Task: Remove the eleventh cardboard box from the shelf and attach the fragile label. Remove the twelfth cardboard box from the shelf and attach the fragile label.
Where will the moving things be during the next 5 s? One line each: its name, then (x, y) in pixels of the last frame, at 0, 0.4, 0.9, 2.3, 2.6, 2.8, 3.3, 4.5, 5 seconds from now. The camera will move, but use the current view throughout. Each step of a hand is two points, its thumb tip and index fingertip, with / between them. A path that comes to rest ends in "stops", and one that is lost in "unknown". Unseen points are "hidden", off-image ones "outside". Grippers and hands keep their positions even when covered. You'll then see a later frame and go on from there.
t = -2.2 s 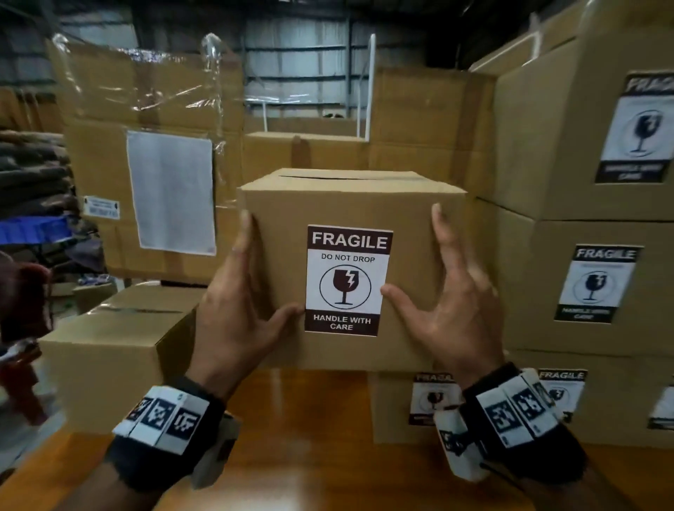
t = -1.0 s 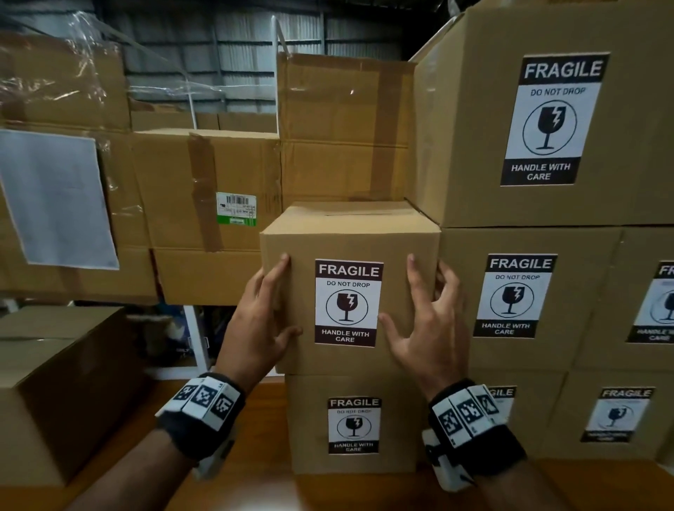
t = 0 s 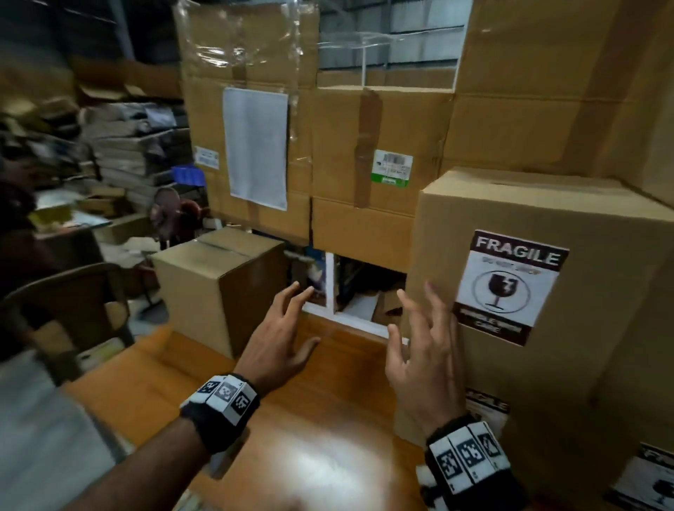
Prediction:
taped cardboard box: (221, 287) (221, 287) (205, 279) (321, 480) outside outside (415, 506) (423, 495) (423, 495)
left hand: (321, 339)/(311, 287) (187, 307)/(170, 279) (168, 292)/(142, 251) unknown
right hand: (392, 331)/(401, 294) (248, 325)/(259, 292) (204, 302)/(213, 262) outside outside outside outside outside unknown

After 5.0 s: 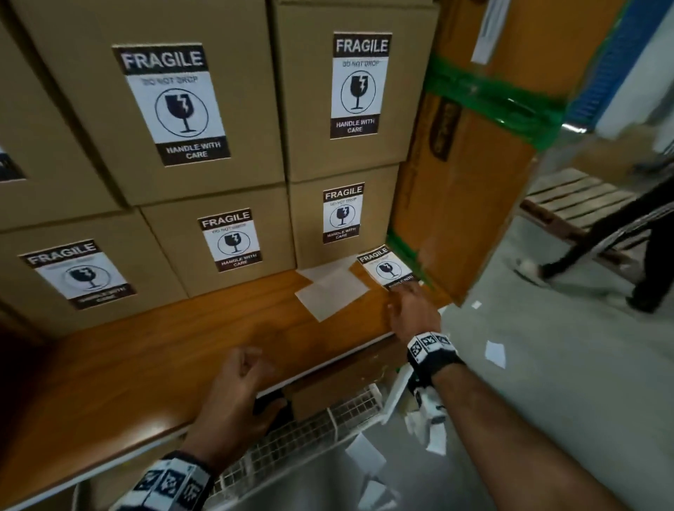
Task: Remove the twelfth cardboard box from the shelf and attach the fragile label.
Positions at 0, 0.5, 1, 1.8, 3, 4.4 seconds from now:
fragile label sticker: (386, 268) (372, 264) (186, 387) outside outside outside
left hand: (281, 415)/(279, 374) (294, 366)/(289, 355) (138, 382)/(139, 386) outside outside outside
right hand: (393, 302)/(393, 289) (386, 279)/(384, 283) (231, 433)/(222, 421) outside outside outside

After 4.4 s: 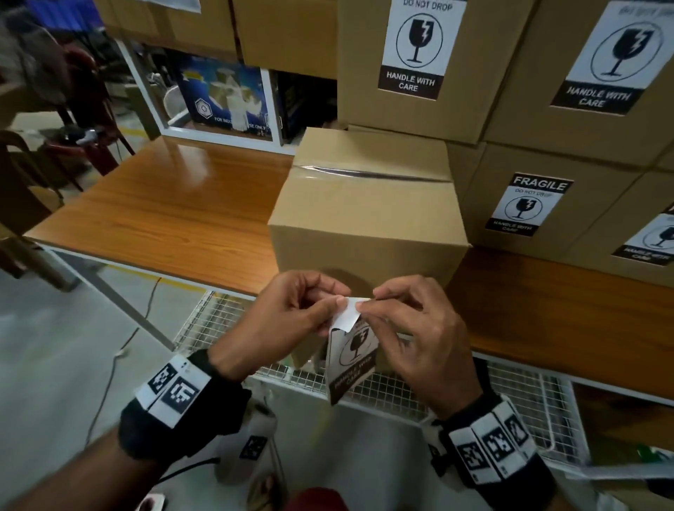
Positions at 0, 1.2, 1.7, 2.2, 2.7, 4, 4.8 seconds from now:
fragile label sticker: (352, 348) (393, 374) (393, 369) (393, 364) (398, 333) (398, 322) (393, 317)
left hand: (344, 300)/(346, 298) (371, 308)/(359, 299) (369, 319)/(362, 314) (369, 309)/(380, 316) (366, 295)/(367, 307) (373, 314)/(374, 325) (378, 308)/(374, 325)
right hand: (370, 312)/(369, 307) (384, 337)/(384, 306) (404, 351)/(398, 339) (404, 346)/(399, 342) (411, 334)/(421, 290) (381, 341)/(383, 316) (397, 320)/(395, 329)

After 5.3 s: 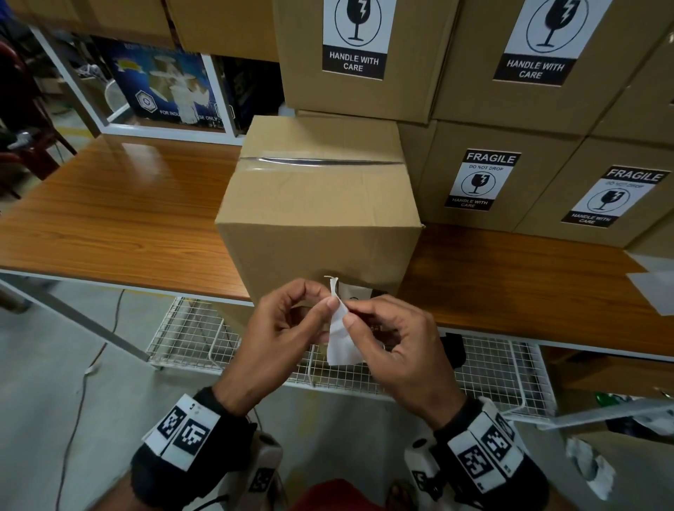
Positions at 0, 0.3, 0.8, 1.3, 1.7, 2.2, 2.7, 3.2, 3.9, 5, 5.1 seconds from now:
fragile label sticker: (348, 316) (359, 309) (361, 309) (361, 309) (368, 296) (365, 301) (368, 302) (372, 314) (383, 310) (414, 339) (421, 340)
white label backing paper: hidden hidden (342, 316) (339, 319) (344, 327) (337, 314) (334, 311) (333, 320) (348, 309) (359, 326) (362, 326)
left hand: (332, 303)/(334, 310) (338, 311)/(340, 315) (335, 308)/(336, 317) (327, 298)/(333, 304) (335, 305)/(336, 314) (322, 300)/(324, 311) (312, 297)/(314, 308) (309, 290)/(308, 302) (332, 281)/(329, 290) (343, 286)/(339, 292) (346, 286)/(342, 294)
right hand: (350, 318)/(343, 306) (356, 313)/(349, 320) (364, 310)/(363, 322) (356, 316)/(345, 311) (352, 310)/(348, 312) (374, 300)/(371, 314) (386, 304)/(380, 313) (400, 313)/(393, 325) (390, 318)/(387, 305) (437, 350)/(430, 335) (442, 352)/(435, 335)

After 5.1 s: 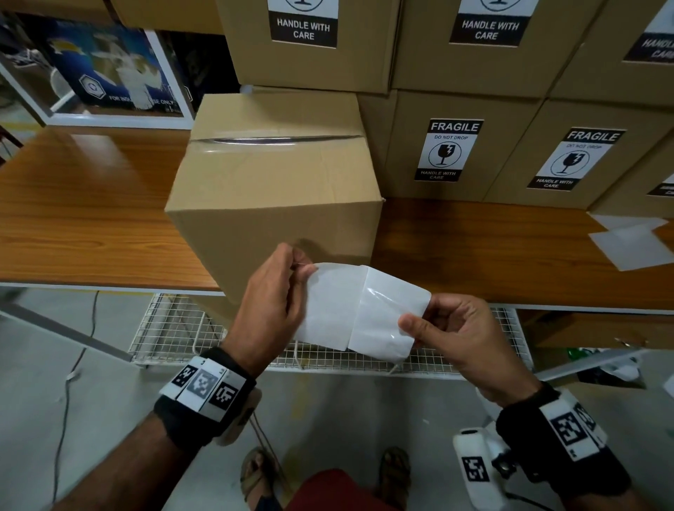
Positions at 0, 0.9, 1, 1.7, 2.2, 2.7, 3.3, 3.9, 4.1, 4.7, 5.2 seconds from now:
fragile label sticker: (389, 314) (415, 323) (414, 323) (439, 321) (551, 336) (612, 340) (422, 302) (310, 321) (285, 324) (293, 293) (287, 275)
white label backing paper: (331, 306) (329, 309) (327, 309) (275, 284) (428, 289) (468, 212) (442, 233) stops
left hand: (310, 266)/(307, 274) (295, 269)/(291, 276) (294, 269)/(290, 276) (240, 257)/(239, 258) (404, 266)/(405, 268) (475, 213)/(469, 225) (415, 316)/(403, 281) (277, 326)/(286, 306) (273, 325)/(269, 308) (264, 277)/(272, 282) (255, 258)/(244, 248)
right hand: (409, 323)/(402, 307) (450, 342)/(442, 326) (450, 342)/(441, 326) (484, 345)/(477, 329) (591, 350)/(600, 323) (648, 351)/(660, 323) (441, 286)/(446, 277) (312, 296)/(321, 297) (332, 287)/(318, 277) (318, 309)/(323, 294) (304, 300)/(323, 284)

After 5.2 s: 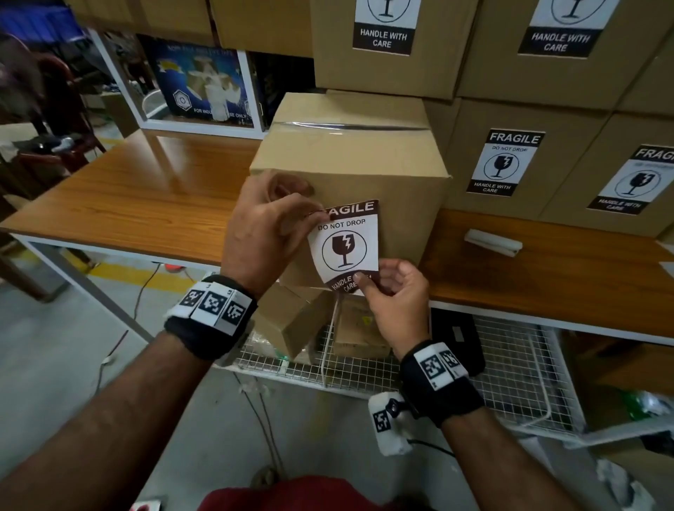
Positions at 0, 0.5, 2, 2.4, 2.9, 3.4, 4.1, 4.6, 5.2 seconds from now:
fragile label sticker: (345, 248) (343, 239) (344, 229) stops
left hand: (324, 217)/(313, 211) (325, 210)/(312, 204) (325, 188)/(316, 163) (364, 205)/(318, 171) (303, 193)/(317, 161) (306, 204)/(317, 163) (308, 185)/(316, 162) (310, 188)/(316, 162) (323, 195)/(316, 168)
right hand: (356, 277)/(376, 264) (349, 265)/(371, 256) (364, 198)/(394, 169) (373, 206)/(394, 169) (361, 192)/(392, 175) (366, 226)/(362, 191) (336, 308)/(307, 277) (347, 298)/(317, 269) (380, 291)/(356, 255)

